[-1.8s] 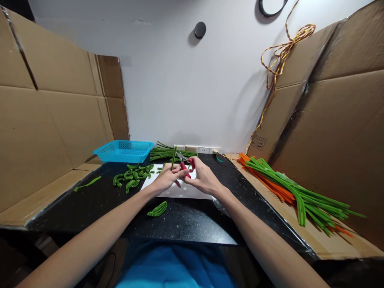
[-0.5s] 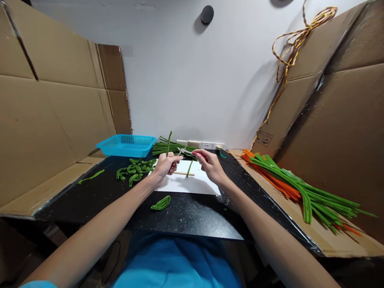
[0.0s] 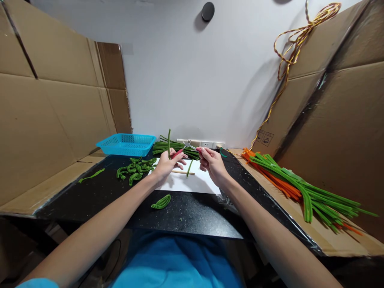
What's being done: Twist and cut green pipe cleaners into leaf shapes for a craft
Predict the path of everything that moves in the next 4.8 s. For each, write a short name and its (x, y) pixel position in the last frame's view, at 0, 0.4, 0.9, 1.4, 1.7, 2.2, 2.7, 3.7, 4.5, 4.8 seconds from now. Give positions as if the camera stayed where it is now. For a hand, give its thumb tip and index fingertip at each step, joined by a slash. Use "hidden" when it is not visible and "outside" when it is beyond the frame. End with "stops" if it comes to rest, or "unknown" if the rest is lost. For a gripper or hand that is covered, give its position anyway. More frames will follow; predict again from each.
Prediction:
red-handled pliers: (190, 148) (188, 150) (188, 154) (190, 159) (204, 152) (205, 154) (204, 156) (200, 162) stops
green pipe cleaner leaf: (169, 149) (173, 150) (175, 150) (183, 152) (180, 153) (179, 155) (182, 156) (189, 167) (192, 165) (193, 166)
left hand: (187, 153)/(174, 156) (190, 154)/(180, 157) (186, 151)/(178, 158) (193, 156)/(186, 163) (191, 154)/(185, 163) (183, 150)/(182, 157) (187, 157)/(183, 160) (195, 165)/(191, 167) (196, 170)/(196, 175) (195, 175)/(196, 175)
right hand: (200, 148)/(197, 151) (200, 149)/(197, 147) (198, 149)/(195, 152) (192, 152)/(190, 159) (199, 148)/(208, 160) (198, 162)/(198, 155) (198, 157)/(197, 152) (197, 161)/(196, 163) (195, 162)/(193, 163) (195, 163)/(192, 164)

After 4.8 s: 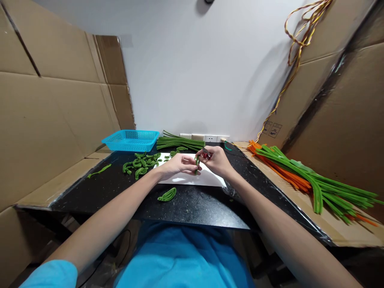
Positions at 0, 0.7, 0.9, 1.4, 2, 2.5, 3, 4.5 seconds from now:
red-handled pliers: (206, 154) (205, 154) (206, 153) (215, 151) (216, 152) (216, 146) (216, 147) (221, 145)
green pipe cleaner leaf: (197, 159) (197, 159) (197, 160) (192, 154) (190, 152) (188, 151) (189, 152) (190, 149)
left hand: (201, 169)/(201, 169) (201, 169)/(199, 168) (201, 172)/(200, 167) (193, 156)/(194, 154) (191, 149)/(187, 150) (190, 148)/(187, 150) (190, 149)/(187, 152) (187, 146)/(189, 148)
right hand: (200, 157)/(197, 158) (201, 157)/(198, 158) (201, 156)/(201, 158) (202, 154)/(206, 157) (199, 151)/(201, 150) (198, 150)/(200, 149) (198, 151)/(200, 151) (203, 146)/(204, 146)

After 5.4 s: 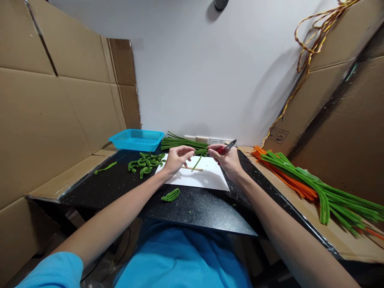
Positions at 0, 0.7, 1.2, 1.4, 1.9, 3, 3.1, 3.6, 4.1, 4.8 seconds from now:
red-handled pliers: (226, 149) (218, 153) (213, 155) (212, 155) (209, 159) (207, 164) stops
left hand: (197, 153)/(196, 152) (201, 156)/(198, 156) (203, 157)/(198, 161) (200, 153)/(196, 156) (199, 149)/(195, 155) (198, 152)/(192, 158) (198, 152)/(192, 158) (200, 155)/(194, 160) stops
right hand: (207, 150)/(207, 149) (200, 155)/(201, 157) (198, 158)/(202, 161) (198, 157)/(202, 159) (196, 163)/(210, 167) (197, 164)/(206, 167) (196, 164)/(206, 169) (197, 162)/(206, 172) (197, 159)/(207, 174) (194, 168)/(203, 172)

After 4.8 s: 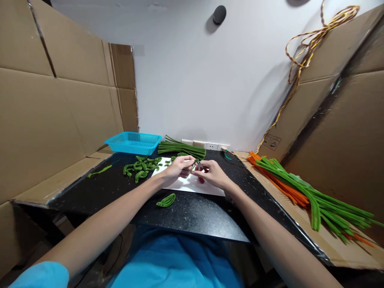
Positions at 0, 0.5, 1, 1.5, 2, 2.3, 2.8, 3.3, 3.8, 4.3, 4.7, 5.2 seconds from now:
red-handled pliers: (200, 170) (198, 166) (200, 168) (198, 169) (197, 167) (196, 168) (195, 172) (194, 175) (194, 172) (194, 171) (194, 169) (193, 174)
green pipe cleaner leaf: (193, 162) (190, 162) (185, 164) (183, 164) (182, 162) (182, 161) (181, 162) (180, 164) stops
left hand: (197, 160)/(191, 165) (196, 160)/(191, 166) (196, 169)/(192, 171) (194, 169)/(191, 172) (194, 165)/(191, 168) (193, 164)/(190, 167) (191, 167)/(189, 171) (191, 171)/(189, 174) (188, 169)/(187, 171) (188, 168)/(187, 170) (188, 166)/(187, 169) (188, 172)/(187, 175)
right hand: (189, 172)/(197, 177) (190, 170)/(196, 176) (194, 170)/(198, 174) (196, 171)/(195, 173) (194, 167)/(190, 166) (192, 168)/(191, 171) (190, 174)/(186, 178) (187, 181)/(188, 182) (186, 176)/(186, 177) (186, 174)/(188, 177) (187, 171)/(191, 175) (184, 176)/(192, 182)

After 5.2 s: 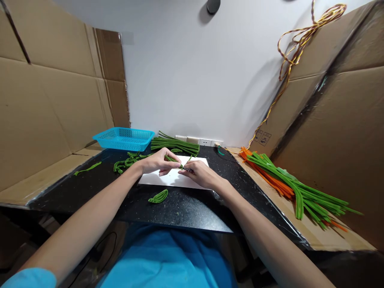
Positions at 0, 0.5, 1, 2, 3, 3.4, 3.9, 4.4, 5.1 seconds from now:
red-handled pliers: (188, 170) (188, 172) (190, 169) (199, 162) (197, 164) (196, 165) (193, 168) (192, 170) (195, 165)
left hand: (182, 167)/(181, 170) (182, 173)/(183, 175) (183, 172)/(184, 174) (185, 159)/(183, 162) (185, 158)/(183, 158) (186, 159)/(183, 160) (184, 160)/(184, 157) (185, 162)/(185, 159) (188, 160)/(187, 155)
right hand: (178, 172)/(186, 177) (185, 173)/(190, 178) (185, 170)/(190, 175) (186, 158)/(189, 167) (185, 163)/(185, 160) (186, 164)/(184, 164) (184, 166)/(182, 166) (182, 170)/(179, 171) (183, 166)/(188, 169)

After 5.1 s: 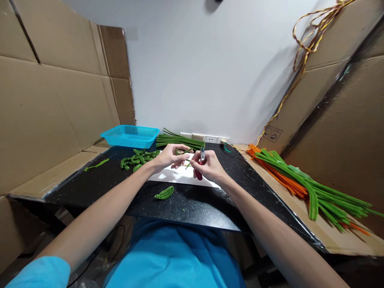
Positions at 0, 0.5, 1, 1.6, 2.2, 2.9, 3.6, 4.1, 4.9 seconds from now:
red-handled pliers: (201, 162) (202, 161) (202, 162) (199, 163) (200, 159) (201, 160) (201, 148) (217, 161) (214, 160)
green pipe cleaner leaf: (181, 152) (180, 150) (182, 151) (182, 152) (183, 152) (181, 151) (188, 146) (187, 149) (185, 153)
short green pipe cleaner piece: (188, 161) (191, 160) (190, 161) (187, 162) (192, 160) (192, 159) (190, 145) (199, 156) (198, 154)
left hand: (195, 157)/(193, 152) (192, 154)/(191, 152) (192, 155)/(192, 154) (192, 157)/(190, 156) (193, 157)/(191, 157) (192, 155)/(190, 156) (194, 142)/(195, 146) (188, 140)/(190, 146) (191, 150)/(189, 157)
right hand: (189, 163)/(194, 167) (188, 159)/(191, 163) (189, 161)/(191, 166) (189, 165)/(192, 170) (194, 162)/(194, 166) (191, 161)/(190, 164) (192, 145)/(198, 154) (206, 151)/(212, 161) (206, 148)/(207, 159)

